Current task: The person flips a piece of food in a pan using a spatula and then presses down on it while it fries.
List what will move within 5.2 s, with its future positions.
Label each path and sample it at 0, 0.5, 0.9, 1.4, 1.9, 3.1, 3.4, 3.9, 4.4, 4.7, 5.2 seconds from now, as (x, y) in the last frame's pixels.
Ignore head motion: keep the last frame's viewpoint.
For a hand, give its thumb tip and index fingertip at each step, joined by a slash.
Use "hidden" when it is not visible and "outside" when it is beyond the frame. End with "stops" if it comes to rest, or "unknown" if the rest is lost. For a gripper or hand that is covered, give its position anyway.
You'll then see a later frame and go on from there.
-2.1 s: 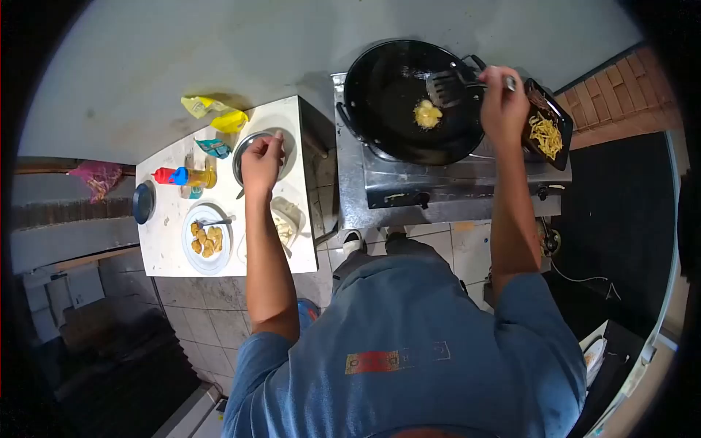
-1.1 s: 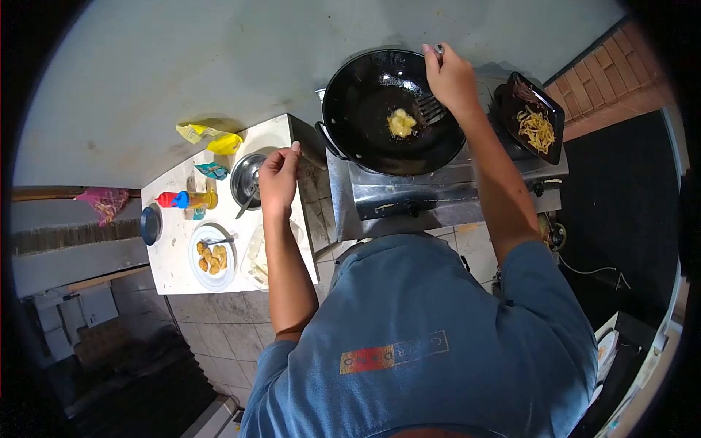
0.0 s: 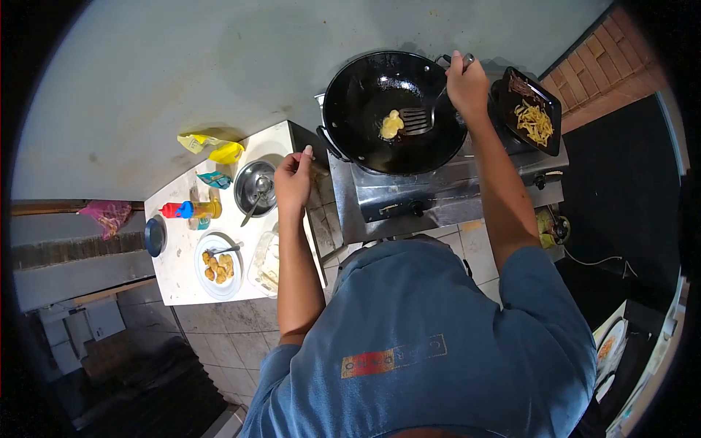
metal slotted spatula: (432, 108) (410, 83) (376, 105) (391, 88) (392, 98) (431, 93) (428, 87) (429, 82) (437, 85) (440, 93) (432, 96)
yellow battered fritter: (391, 125) (370, 120) (373, 121) (377, 118) (391, 114) (391, 125) stops
left hand: (309, 148)/(311, 162) (299, 149)/(305, 160) (306, 148)/(311, 161) (311, 145)/(315, 158) (319, 141)/(322, 156) (320, 143)/(322, 155) (321, 145)/(323, 155) (324, 143)/(326, 155) stops
right hand: (454, 54)/(455, 67) (424, 42)/(427, 54) (374, 78)/(382, 79) (391, 65)/(400, 67) (386, 67)/(394, 66) (437, 68)/(440, 70) (438, 67)/(440, 70) (443, 65)/(443, 68) (456, 68)/(457, 72) (446, 75)/(448, 77) (445, 86)/(445, 86)

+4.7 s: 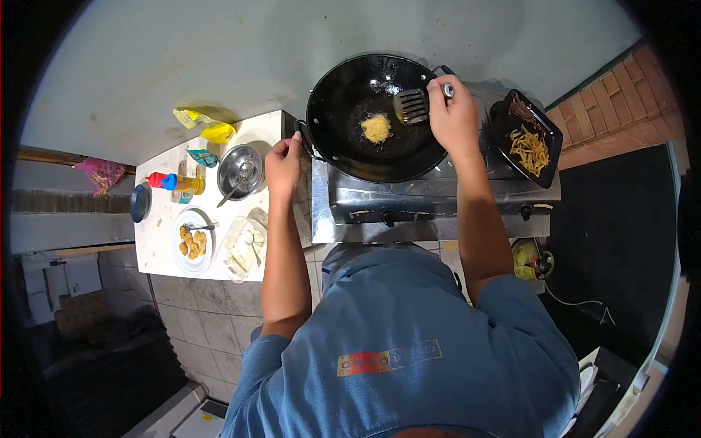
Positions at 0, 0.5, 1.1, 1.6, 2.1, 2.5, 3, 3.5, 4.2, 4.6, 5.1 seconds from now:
metal slotted spatula: (424, 102) (415, 104) (405, 95) (371, 127) (429, 102) (418, 100) (420, 97) (425, 95) (430, 105) (416, 102) (423, 102)
right hand: (432, 83)/(435, 86) (430, 95)/(431, 96) (429, 91)/(427, 93) (387, 124)/(389, 125) (442, 97)/(444, 101) (433, 95)/(433, 97) (435, 93)/(435, 92) (437, 87)/(435, 90) (428, 67)/(436, 75) (411, 69)/(421, 73) (421, 70)/(429, 77)

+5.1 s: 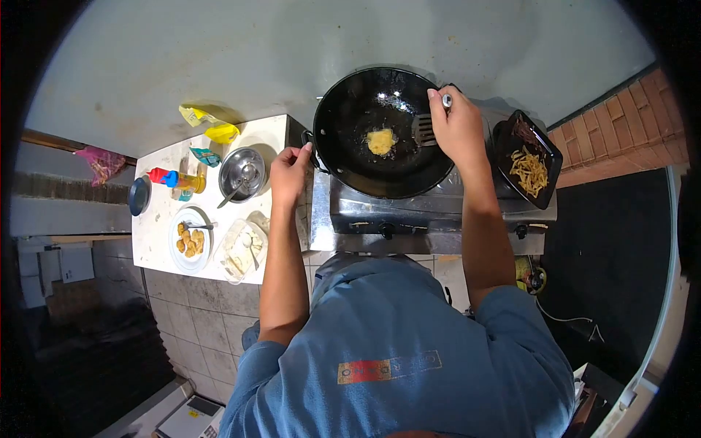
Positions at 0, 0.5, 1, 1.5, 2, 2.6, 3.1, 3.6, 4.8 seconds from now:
metal slotted spatula: (432, 123) (435, 127) (427, 124) (420, 127) (418, 132) (415, 121) (422, 121) (425, 122) (420, 127)
left hand: (308, 144)/(307, 160) (311, 145)/(306, 160) (312, 145)/(306, 160) (312, 144)/(306, 159) (313, 145)/(304, 161) (310, 145)/(301, 159) (292, 141)/(294, 154) (302, 141)/(298, 154) (305, 148)/(303, 157)
right hand: (432, 92)/(440, 99) (445, 102)/(449, 107) (434, 105)/(440, 109) (429, 108)/(434, 115) stops

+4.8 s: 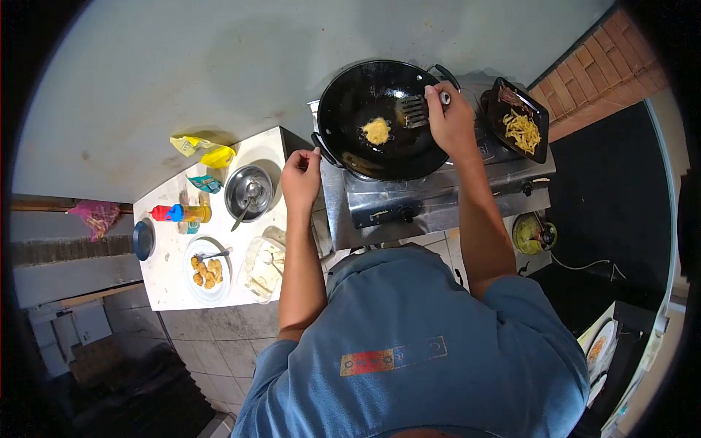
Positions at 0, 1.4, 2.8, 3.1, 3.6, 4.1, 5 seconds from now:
metal slotted spatula: (425, 107) (422, 111) (421, 110) (423, 127) (437, 121) (450, 115) (431, 113)
left hand: (317, 149)/(315, 159) (319, 145)/(316, 157) (309, 177)/(310, 187) (313, 189)/(313, 197) (332, 204)/(332, 211) (320, 171)/(325, 178) (312, 145)/(315, 156)
right hand: (430, 89)/(434, 92) (434, 92)/(436, 96) (434, 103)/(432, 100) (441, 124)/(436, 118) unknown

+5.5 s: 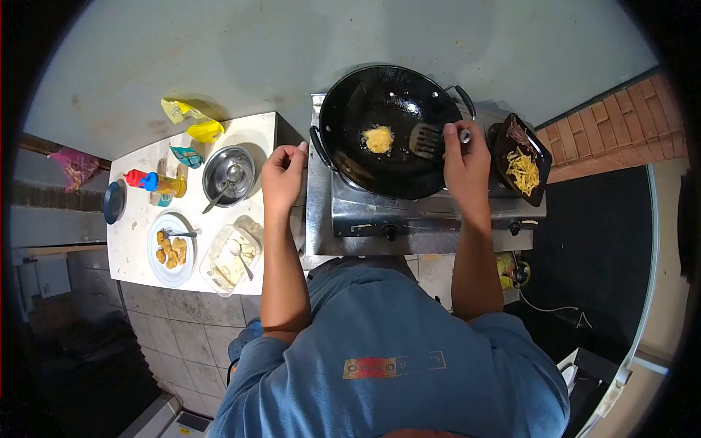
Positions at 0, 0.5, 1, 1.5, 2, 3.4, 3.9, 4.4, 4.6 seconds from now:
metal slotted spatula: (439, 139) (436, 144) (438, 136) (441, 132) (443, 132) (420, 144) (416, 116) (403, 95) (390, 99)
yellow battered fritter: (379, 139) (379, 139) (379, 139) (379, 139) (379, 139) (377, 139) (367, 118) (361, 115) (360, 115)
right hand: (451, 127)/(452, 130) (448, 131)/(450, 134) (452, 129)/(455, 130) (452, 120)/(455, 122) (452, 117)/(456, 120) (446, 111)/(448, 121) (446, 97)/(442, 105) (417, 89)/(410, 88) (406, 96)/(397, 94)

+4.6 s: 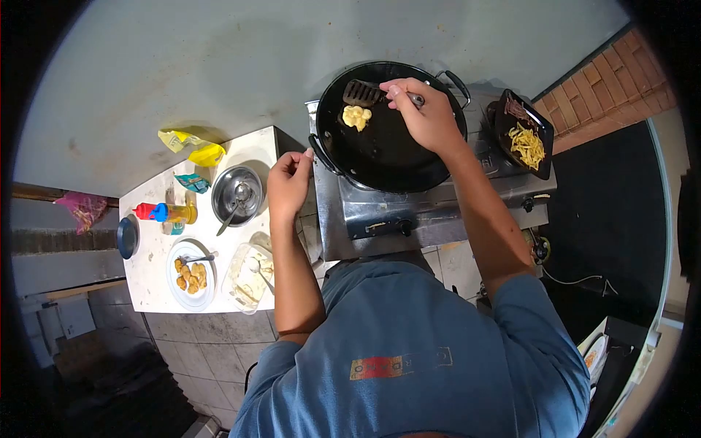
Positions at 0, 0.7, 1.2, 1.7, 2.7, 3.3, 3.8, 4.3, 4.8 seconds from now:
metal slotted spatula: (381, 95) (396, 114) (442, 115) (440, 116) (440, 117) (436, 114) (444, 121) (439, 115) (440, 111)
yellow battered fritter: (356, 116) (377, 134) (386, 144) stops
right hand: (397, 90)/(388, 89) (410, 110)/(405, 108) (448, 101)/(455, 103) (456, 104)/(456, 106) (455, 111)/(457, 111) (455, 109)/(452, 108) (465, 109)/(462, 113) (456, 107)/(455, 108) (466, 100)/(460, 104)

